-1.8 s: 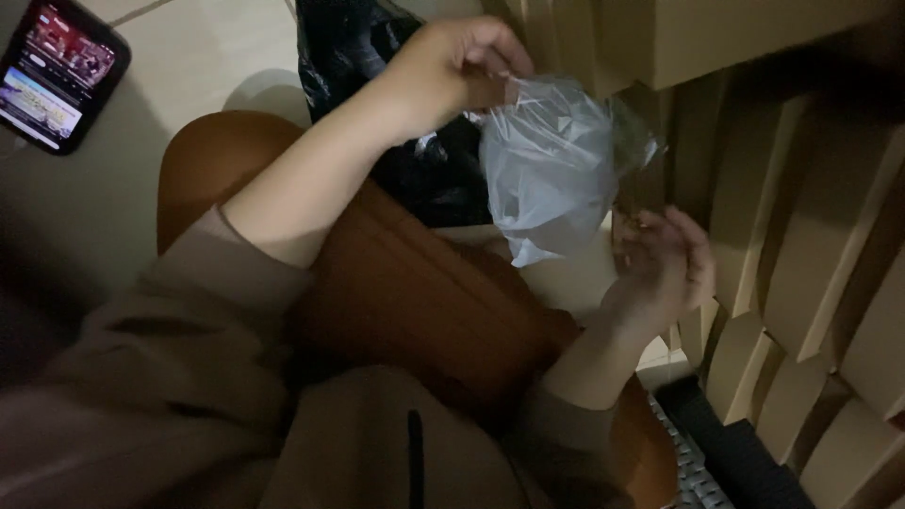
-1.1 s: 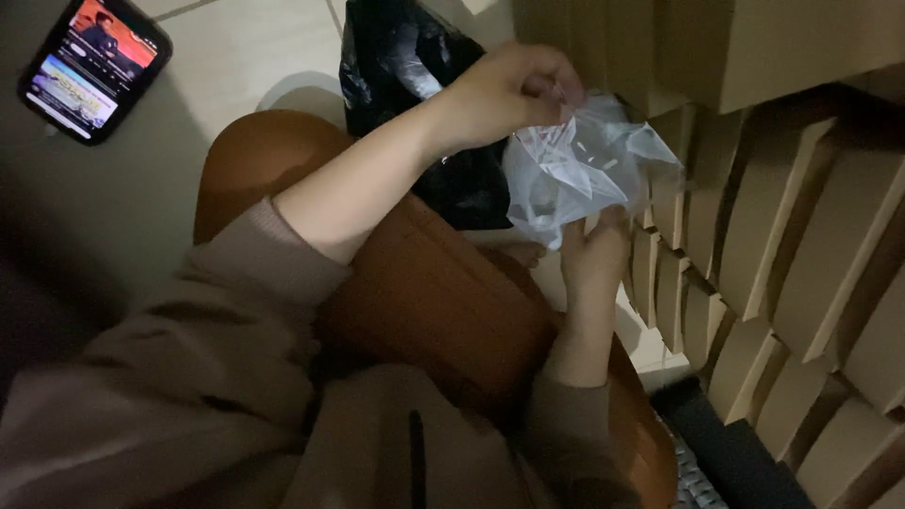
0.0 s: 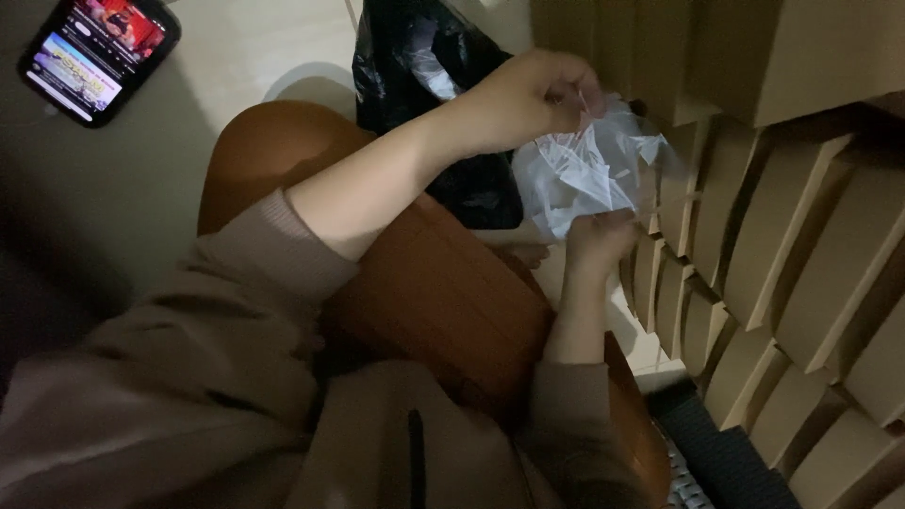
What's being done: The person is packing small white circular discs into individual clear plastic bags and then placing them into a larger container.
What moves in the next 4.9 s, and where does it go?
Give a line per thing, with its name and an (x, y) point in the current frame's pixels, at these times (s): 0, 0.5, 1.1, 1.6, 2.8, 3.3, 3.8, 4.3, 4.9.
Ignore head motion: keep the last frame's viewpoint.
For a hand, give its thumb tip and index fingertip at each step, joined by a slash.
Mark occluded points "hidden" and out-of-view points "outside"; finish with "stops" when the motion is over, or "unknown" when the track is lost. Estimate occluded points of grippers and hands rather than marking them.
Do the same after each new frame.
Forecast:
clear plastic sleeve: (615, 167) (607, 165) (612, 170) (612, 167) (599, 161) (606, 167) (618, 177) (622, 183) (550, 327)
white oval disc: hidden hidden hidden hidden (660, 248) (709, 269) (717, 266) (710, 324) (560, 435)
left hand: (581, 121)/(599, 117) (581, 123)/(598, 118) (582, 120)/(600, 118) (590, 122)/(599, 117) (573, 131)/(595, 105) (596, 145)/(610, 113) (581, 152)/(609, 122) (581, 153)/(613, 120) (516, 308)/(538, 269)
right hand: (601, 226)/(602, 218) (597, 197)/(596, 193) (625, 183)/(621, 183) (620, 174)/(614, 181) (695, 254)/(699, 240) (750, 293)/(777, 260) (754, 287)/(783, 254) (753, 334)/(778, 344) (570, 415)/(591, 362)

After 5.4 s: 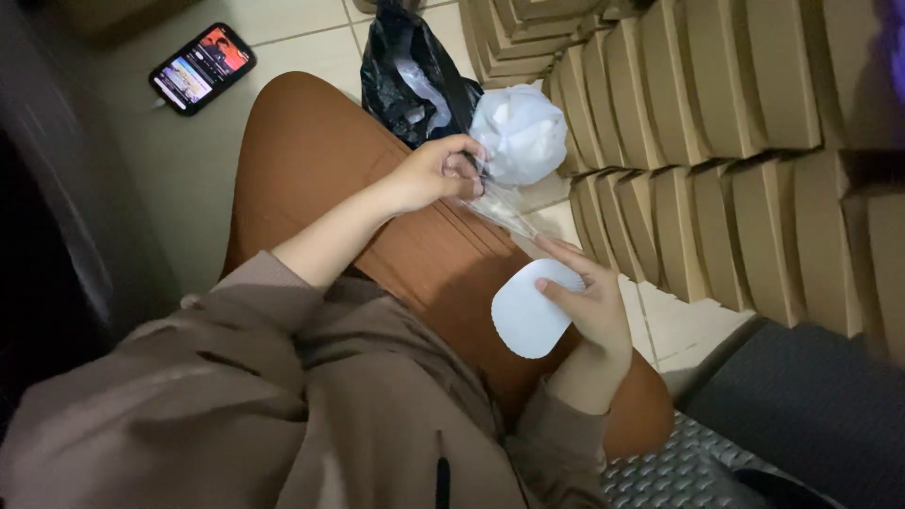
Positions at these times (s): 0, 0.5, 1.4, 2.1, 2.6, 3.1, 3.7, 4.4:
clear plastic sleeve: (502, 212) (518, 216) (532, 220) (554, 235) (546, 226) (549, 226) (540, 231) (534, 228)
white oval disc: (536, 307) (577, 297) (603, 252) (569, 240) (555, 232) (555, 231) (545, 235) (536, 233)
left hand: (480, 191)/(487, 156) (492, 191)/(507, 151) (497, 195)/(510, 164) (519, 214)/(529, 184) (502, 211)/(514, 175) (507, 211)/(517, 172) (505, 210)/(519, 174) (500, 213)/(511, 175)
right hand: (534, 284)/(538, 242) (581, 278)/(613, 232) (635, 259)/(682, 243) (616, 250)/(662, 233) (612, 248)/(625, 246) (613, 247)/(626, 245) (593, 250)/(602, 245) (583, 248)/(594, 246)

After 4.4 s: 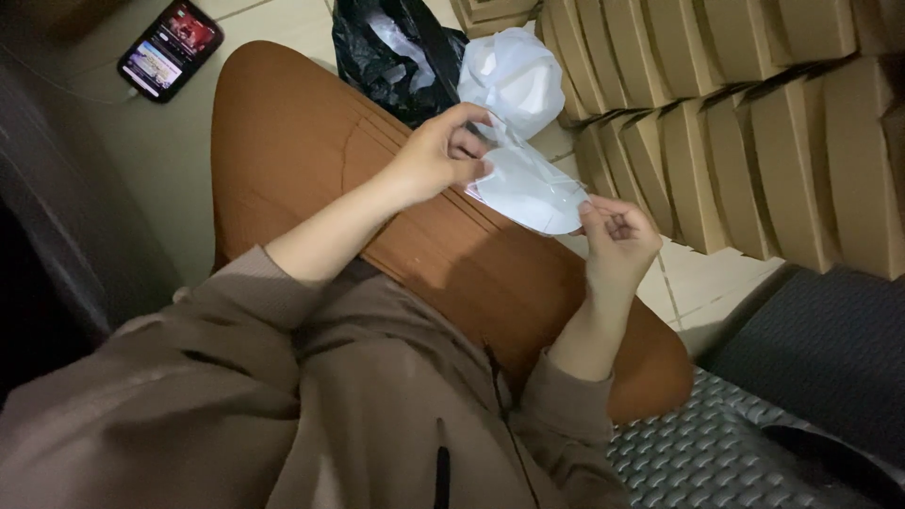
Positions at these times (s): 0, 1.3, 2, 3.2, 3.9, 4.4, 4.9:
left hand: (487, 171)/(496, 127) (496, 172)/(504, 122) (499, 178)/(502, 134) (498, 172)/(504, 143) (500, 166)/(502, 140) (484, 154)/(489, 144) (485, 155)/(488, 142)

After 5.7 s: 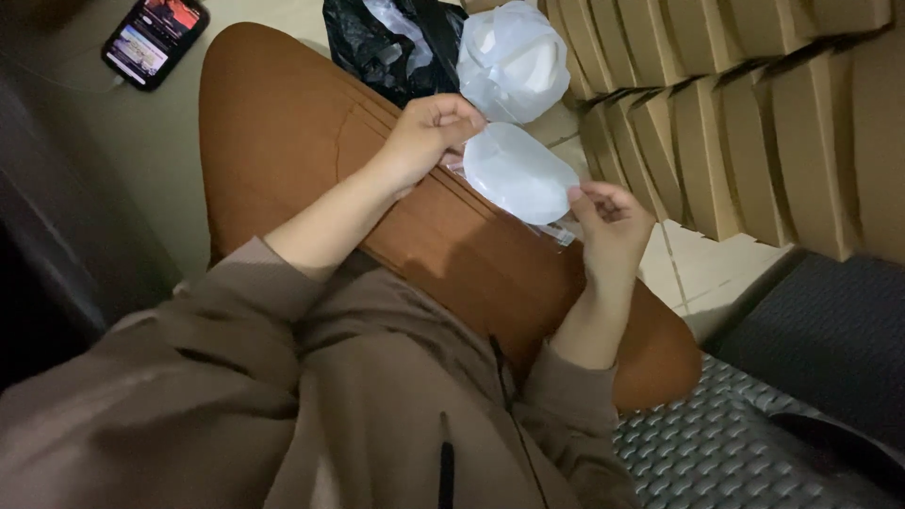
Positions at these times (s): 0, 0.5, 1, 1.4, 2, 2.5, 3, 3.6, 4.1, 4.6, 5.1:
clear plastic sleeve: (518, 178) (521, 178) (527, 164) (522, 159) (527, 153) (526, 162) (544, 174) (532, 157) outside outside hidden
white oval disc: (520, 173) (522, 172) (528, 161) (524, 156) (527, 151) (527, 159) (544, 171) (531, 157) outside outside hidden
left hand: (484, 121)/(484, 131) (486, 135)/(487, 129) (481, 130)/(483, 122) (477, 121)/(485, 113) (482, 103)/(489, 96) (480, 114)/(494, 110) (478, 82)/(494, 64) outside outside outside outside
right hand: (573, 191)/(579, 185) (571, 186)/(582, 186) (574, 173)/(584, 177) (573, 175)/(585, 177) (579, 176)/(590, 178) (583, 182)/(593, 185) (596, 181)/(607, 184) (576, 168)/(584, 163) outside outside outside

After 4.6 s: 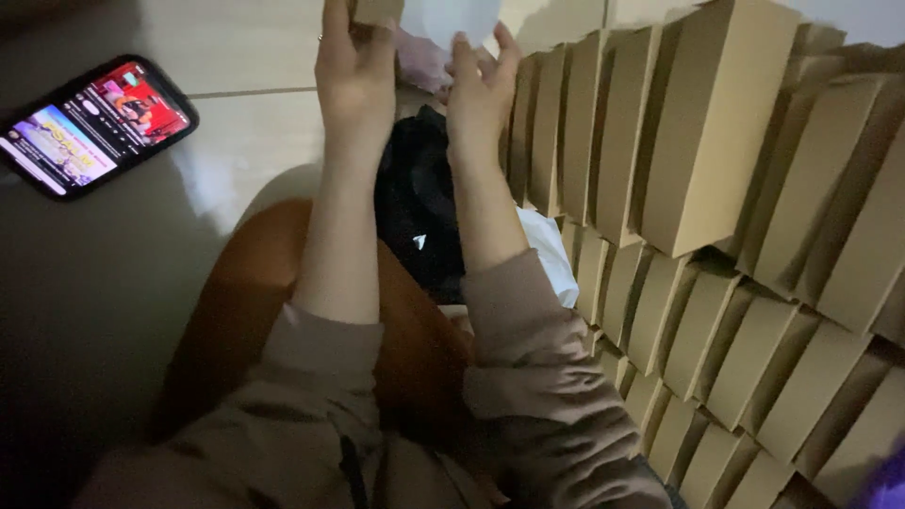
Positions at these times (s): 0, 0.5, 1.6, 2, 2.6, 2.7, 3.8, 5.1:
small brown cardboard box: (376, 13) (460, 47) (450, 70) stops
clear plastic sleeve: hidden hidden hidden (425, 183) (442, 191) (453, 187) (513, 271) (539, 264)
left hand: (381, 25)/outside (450, 53)/(449, 22) (447, 126)/(428, 150) (451, 127)/(433, 146) (463, 120)/(439, 143) (477, 120)/(464, 136) (520, 259)/(509, 249) (385, 163)/(389, 143)
right hand: (464, 38)/(497, 24) (485, 155)/(504, 121) (437, 192)/(435, 177) (422, 185)/(416, 184) (457, 219)/(448, 212) (474, 220)/(467, 213) (563, 293)/(564, 298) (597, 301)/(593, 304)

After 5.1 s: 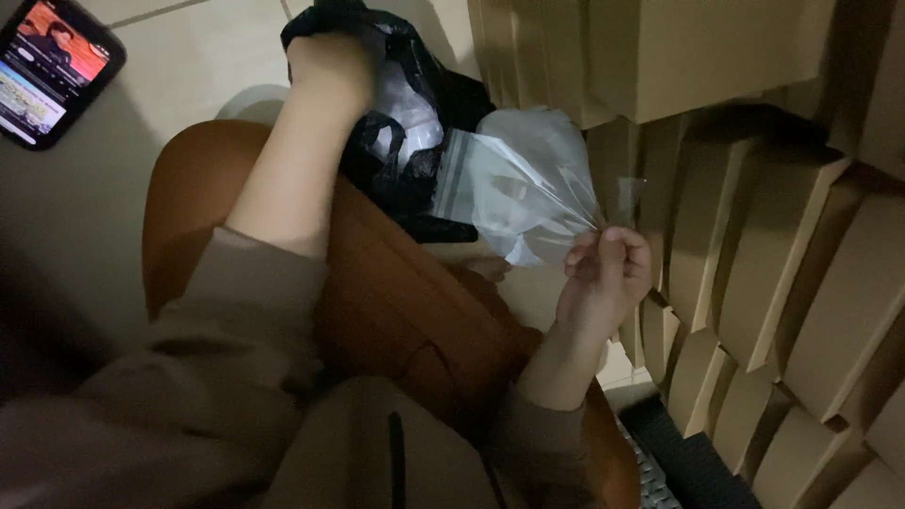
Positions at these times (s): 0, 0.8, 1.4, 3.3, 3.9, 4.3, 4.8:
clear plastic sleeve: (530, 187) (548, 211) (633, 434) hidden (602, 213) (480, 238) (377, 264)
left hand: (352, 83)/(363, 59) (378, 89)/(376, 76) outside/(506, 394) unknown
right hand: (613, 232)/(609, 237) (637, 248)/(632, 251) (793, 426)/(784, 387) (442, 301)/(465, 281) (383, 270)/(393, 250) (443, 224)/(440, 202) (398, 264)/(411, 258)

